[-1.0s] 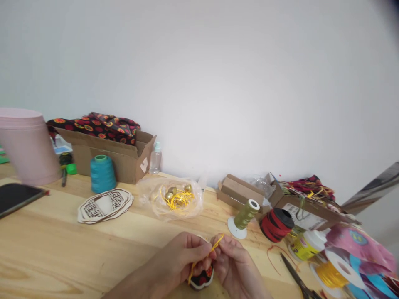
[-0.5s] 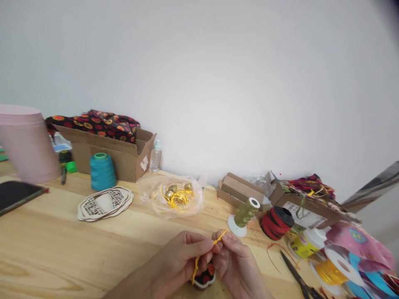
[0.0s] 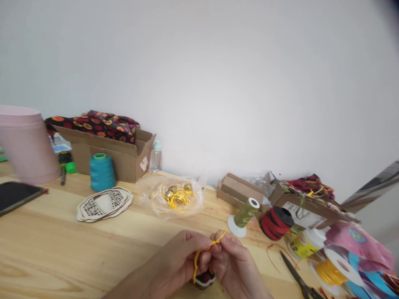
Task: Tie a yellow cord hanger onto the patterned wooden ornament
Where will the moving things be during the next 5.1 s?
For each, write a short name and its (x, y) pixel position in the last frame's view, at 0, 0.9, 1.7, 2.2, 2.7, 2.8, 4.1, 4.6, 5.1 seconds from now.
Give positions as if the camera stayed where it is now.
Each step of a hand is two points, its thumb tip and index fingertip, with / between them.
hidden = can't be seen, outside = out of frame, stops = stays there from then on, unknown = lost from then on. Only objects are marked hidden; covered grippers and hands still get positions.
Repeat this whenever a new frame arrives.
patterned wooden ornament: (204, 277) (207, 274) (206, 271) (203, 267) (207, 271) (208, 270) (204, 264) (202, 264) (206, 263)
left hand: (211, 241)/(215, 257) (214, 239)/(216, 262) (214, 236)/(217, 259) (215, 243)/(211, 268) (211, 233)/(216, 259) (211, 233)/(221, 255) (213, 234)/(204, 260) (216, 240)/(214, 261) (214, 233)/(214, 253)

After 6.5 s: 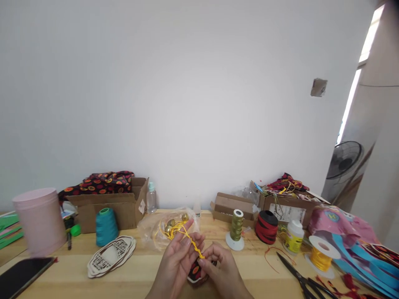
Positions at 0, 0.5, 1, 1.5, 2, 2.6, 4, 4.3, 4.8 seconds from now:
patterned wooden ornament: (197, 271) (195, 273) (191, 274) (193, 263) (197, 274) (198, 281) (196, 279) (198, 284) (203, 287)
yellow cord hanger: (195, 246) (193, 252) (189, 256) (200, 241) (195, 243) (195, 246) (195, 244) (194, 246) (198, 246)
left hand: (193, 237)/(186, 216) (189, 239)/(180, 215) (188, 246)/(178, 215) (193, 237)/(192, 225) (192, 235)/(193, 231) (195, 239)/(194, 235) (194, 237)/(198, 238) (190, 236)/(198, 227) (196, 239)/(202, 230)
right hand: (198, 258)/(202, 262) (195, 265)/(197, 265) (191, 280)/(191, 258) (202, 258)/(204, 260) (205, 258)/(203, 243) (200, 263)/(204, 247) (199, 265)/(195, 279) (199, 265)/(197, 280) (198, 268)/(197, 269)

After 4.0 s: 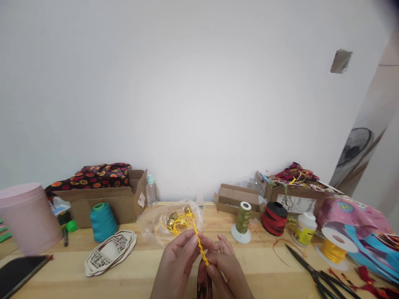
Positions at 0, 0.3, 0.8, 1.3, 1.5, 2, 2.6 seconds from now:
patterned wooden ornament: (203, 284) (206, 289) (211, 292) (210, 298) outside outside outside
yellow cord hanger: (199, 243) (200, 245) (203, 246) (198, 252) (198, 247) (199, 253) (197, 247)
left hand: (199, 237)/(203, 237) (195, 234)/(203, 224) (201, 238)/(208, 227) (198, 239)/(205, 238) (195, 235)/(205, 234) (195, 237)/(204, 243) (194, 235)/(192, 216)
right hand: (206, 267)/(201, 281) (206, 267)/(204, 283) (205, 270)/(203, 271) (207, 269)/(197, 282) (205, 278)/(198, 276) (207, 277)/(200, 281) (223, 269)/(199, 286)

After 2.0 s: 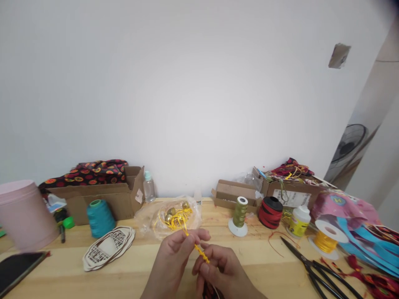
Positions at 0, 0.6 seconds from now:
patterned wooden ornament: (211, 292) (222, 291)
left hand: (192, 231)/(200, 237) (190, 229)/(189, 211)
right hand: (203, 269)/(197, 272) (218, 261)/(195, 277)

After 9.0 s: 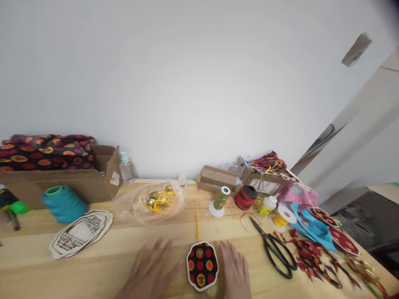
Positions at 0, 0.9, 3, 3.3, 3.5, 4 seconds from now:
patterned wooden ornament: (202, 266) (202, 266) (202, 266) (202, 266) (205, 245) (202, 247)
olive green thread spool: (220, 200) (220, 200) (220, 200) (220, 200) (220, 200) (228, 198)
right hand: (206, 295)/(222, 244) (199, 280)/(212, 238) (275, 202)/(285, 190) (268, 214)/(267, 212) (235, 207)/(235, 187) (233, 197)/(231, 189)

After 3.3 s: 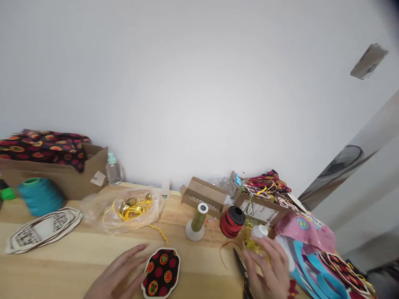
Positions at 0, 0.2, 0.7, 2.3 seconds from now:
patterned wooden ornament: (161, 273) (161, 275) (160, 275) (166, 264)
olive green thread spool: (198, 220) (198, 220) (201, 218) (201, 239)
right hand: (247, 249)/(245, 247) (209, 232)/(213, 206) (200, 219)/(204, 207) unknown

